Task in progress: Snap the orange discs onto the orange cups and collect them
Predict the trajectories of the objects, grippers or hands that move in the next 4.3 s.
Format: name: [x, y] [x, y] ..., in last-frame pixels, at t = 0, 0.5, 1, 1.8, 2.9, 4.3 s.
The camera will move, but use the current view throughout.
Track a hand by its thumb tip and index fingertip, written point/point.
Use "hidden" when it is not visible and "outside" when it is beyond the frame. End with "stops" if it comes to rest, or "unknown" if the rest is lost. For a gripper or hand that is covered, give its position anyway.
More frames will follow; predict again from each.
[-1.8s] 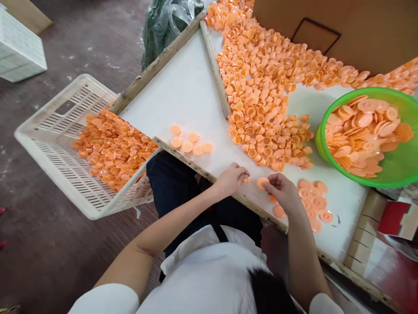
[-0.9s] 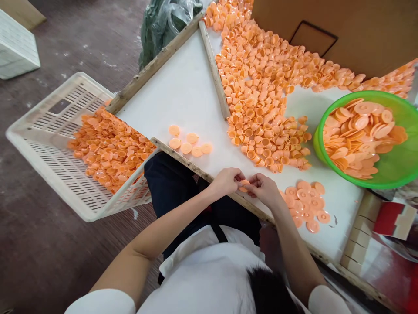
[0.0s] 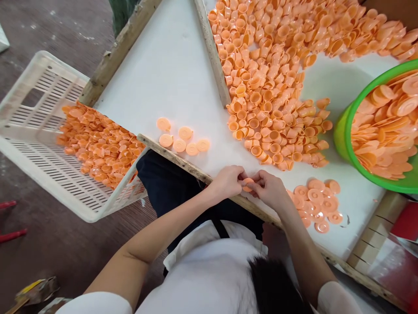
orange disc: [248, 182] [239, 184] [216, 183] stops
left hand: [249, 182]/[247, 182] [235, 178]/[242, 173] [171, 119]/[159, 100] [172, 116]/[167, 103] [155, 105]/[166, 106] [152, 109]/[162, 114]
right hand: [247, 182]/[252, 183] [241, 180]/[244, 181] [190, 145]/[195, 123] [177, 128]/[182, 111] [181, 137]/[198, 154] [205, 132]/[211, 145]

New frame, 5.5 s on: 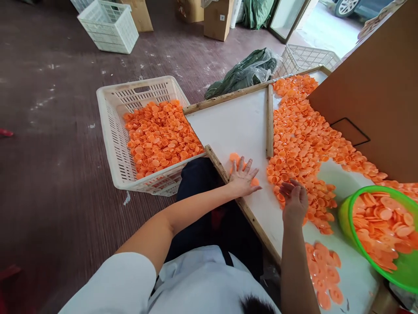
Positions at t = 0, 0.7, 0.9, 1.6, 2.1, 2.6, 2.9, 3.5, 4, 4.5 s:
orange disc: hidden hidden hidden hidden [307, 242] [295, 231] [284, 220] [276, 217] stops
left hand: [262, 189]/[259, 170] [183, 142]/[177, 137] [177, 133]/[173, 132] [291, 206]/[291, 207] [282, 222]/[287, 218] [287, 218]/[285, 217] [290, 222]/[287, 219] [282, 221]/[281, 219] [282, 223]/[280, 220] [281, 219]/[277, 218]
right hand: [296, 187]/[291, 183] [316, 218]/[312, 215] [339, 238]/[334, 235] [302, 250]/[304, 249] [312, 243]/[310, 244] [308, 231]/[302, 233] [290, 224]/[291, 221] [282, 219]/[281, 221] [282, 219]/[281, 222] [278, 219]/[281, 221]

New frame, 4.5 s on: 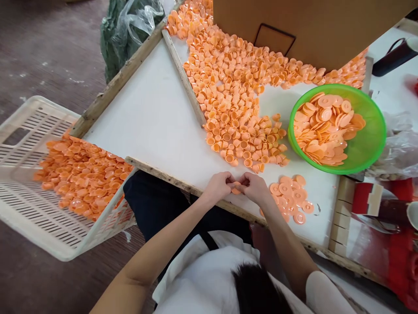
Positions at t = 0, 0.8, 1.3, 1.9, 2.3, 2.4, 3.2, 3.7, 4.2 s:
orange disc: [236, 185] [182, 165] stops
orange disc: hidden [286, 189] [268, 186] [236, 190] [234, 186] [234, 184] [233, 188] [226, 190] [171, 161]
orange cup: hidden [235, 164] [238, 184] [236, 191] [235, 190] [235, 188] [235, 190] hidden hidden
left hand: [237, 187]/[234, 188] [229, 169]/[232, 163] [239, 186]/[240, 182] [235, 185]/[236, 185] [236, 185]/[234, 185] [236, 186]/[234, 185] [235, 186]/[234, 185] [222, 181]/[225, 181] [218, 166]/[223, 163]
right hand: [236, 188]/[240, 188] [283, 189]/[286, 184] [271, 183]/[270, 182] [237, 187]/[241, 183] [234, 186]/[239, 183] [234, 186]/[240, 183] [234, 189]/[238, 184] [242, 187]/[245, 179] [269, 189]/[275, 185]

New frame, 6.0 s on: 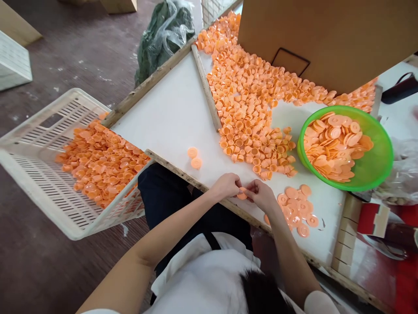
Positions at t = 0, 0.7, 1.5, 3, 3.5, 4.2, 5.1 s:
orange disc: [242, 190] [232, 189] [191, 171] stops
orange disc: hidden hidden [269, 198] [242, 193] [242, 194] [231, 183] [201, 160]
orange cup: hidden hidden [263, 184] [242, 199] [241, 200] hidden hidden
left hand: [241, 192]/[240, 191] [228, 184]/[229, 180] [264, 187]/[264, 179] [243, 197]/[241, 194] [241, 198]/[240, 192] [223, 184]/[230, 179] [249, 187]/[252, 186]
right hand: [243, 189]/[247, 190] [251, 195]/[256, 189] [267, 198]/[268, 199] [241, 192]/[244, 195] [240, 192]/[246, 195] [250, 196]/[253, 189] [278, 199]/[282, 202]

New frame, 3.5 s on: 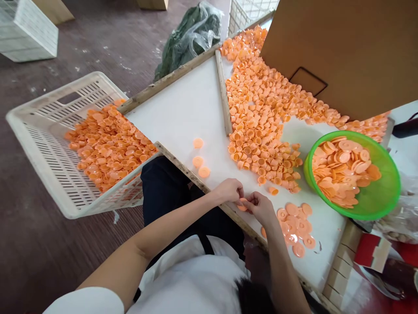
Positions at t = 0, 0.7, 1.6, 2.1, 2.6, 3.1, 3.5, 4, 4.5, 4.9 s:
orange disc: [243, 201] [234, 189] [208, 161] stops
orange disc: hidden hidden [278, 214] [257, 201] [244, 193] [244, 195] [245, 198] [237, 193] [207, 171] [207, 171]
orange cup: hidden hidden [250, 192] [244, 196] [242, 199] [243, 199] hidden hidden hidden hidden
orange disc: hidden hidden hidden hidden hidden hidden hidden hidden [296, 207] [304, 212]
orange cup: [273, 191] [273, 191] [273, 191] [273, 191] [273, 191] [273, 191] [273, 191] [273, 191] [279, 195] [255, 195]
left hand: [242, 205]/[242, 199] [227, 188]/[234, 184] [252, 196]/[255, 195] [241, 191]/[245, 191] [246, 194]/[243, 196] [244, 195]/[243, 195] [245, 195]/[242, 196] [232, 187]/[235, 186] [274, 199]/[277, 201] [258, 192]/[261, 190]
right hand: [242, 199]/[248, 202] [252, 205]/[256, 198] [280, 213]/[284, 217] [260, 200]/[261, 202] [245, 193]/[248, 197] [241, 198]/[247, 197] [246, 195]/[247, 196] [255, 197]/[256, 198] [293, 208]/[296, 204] [299, 209]/[299, 210]

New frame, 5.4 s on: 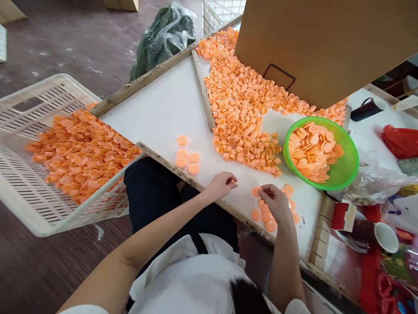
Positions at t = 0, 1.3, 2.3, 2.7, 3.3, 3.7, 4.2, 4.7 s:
orange disc: [257, 192] [234, 179] [232, 185] [232, 184] [192, 151] stops
orange cup: hidden hidden hidden hidden hidden [228, 163] [236, 166] [228, 183]
left hand: [237, 185]/[237, 184] [233, 180]/[231, 181] [230, 189]/[230, 187] [227, 188]/[229, 185] [218, 159]/[225, 156] [227, 165]/[223, 168] [235, 170]/[238, 164] [234, 190]/[224, 187]
right hand: [258, 190]/[260, 192] [232, 178]/[236, 181] [229, 188]/[234, 186] [229, 189]/[233, 186] [262, 197]/[264, 193] [269, 197]/[270, 194] [264, 203]/[266, 200] [261, 192]/[264, 192]

